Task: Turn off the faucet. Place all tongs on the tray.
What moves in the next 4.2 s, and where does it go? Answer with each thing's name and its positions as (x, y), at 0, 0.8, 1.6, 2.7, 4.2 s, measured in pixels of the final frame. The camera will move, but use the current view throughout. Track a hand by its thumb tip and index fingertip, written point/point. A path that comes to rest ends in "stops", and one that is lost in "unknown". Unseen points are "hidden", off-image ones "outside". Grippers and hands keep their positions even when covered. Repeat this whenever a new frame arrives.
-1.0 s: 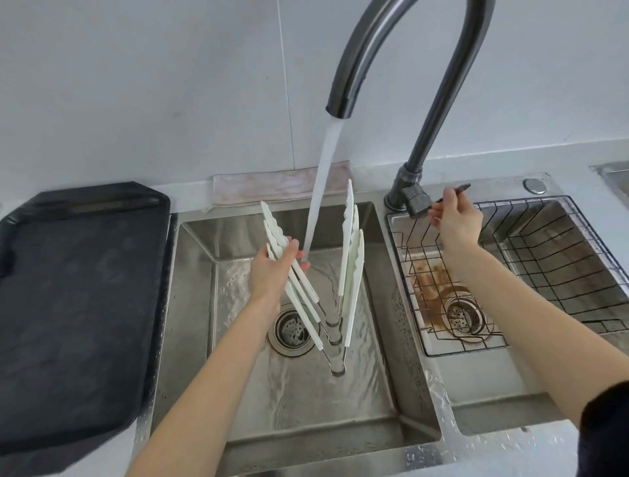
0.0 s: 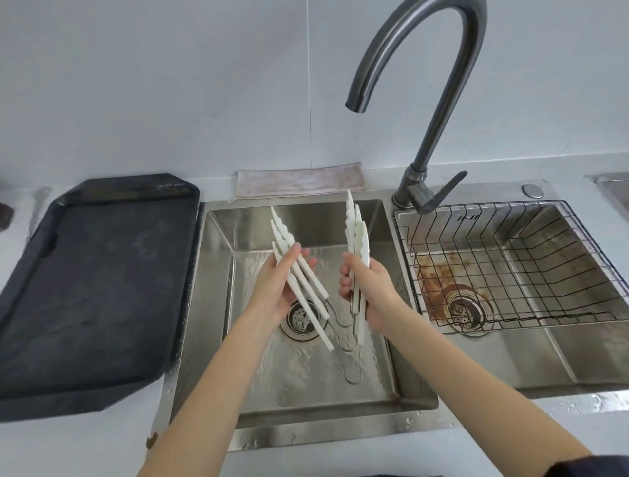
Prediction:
bunch of white tongs: (329, 280) (330, 317) (317, 307) (142, 254) (148, 259)
left hand: (301, 244)/(303, 245) (320, 316)/(321, 312) (309, 302)/(305, 295) (128, 240)/(131, 244) (123, 243)/(113, 243)
right hand: (340, 255)/(343, 261) (342, 310)/(339, 315) (327, 301)/(327, 298) (151, 246)/(153, 246) (170, 240)/(185, 234)

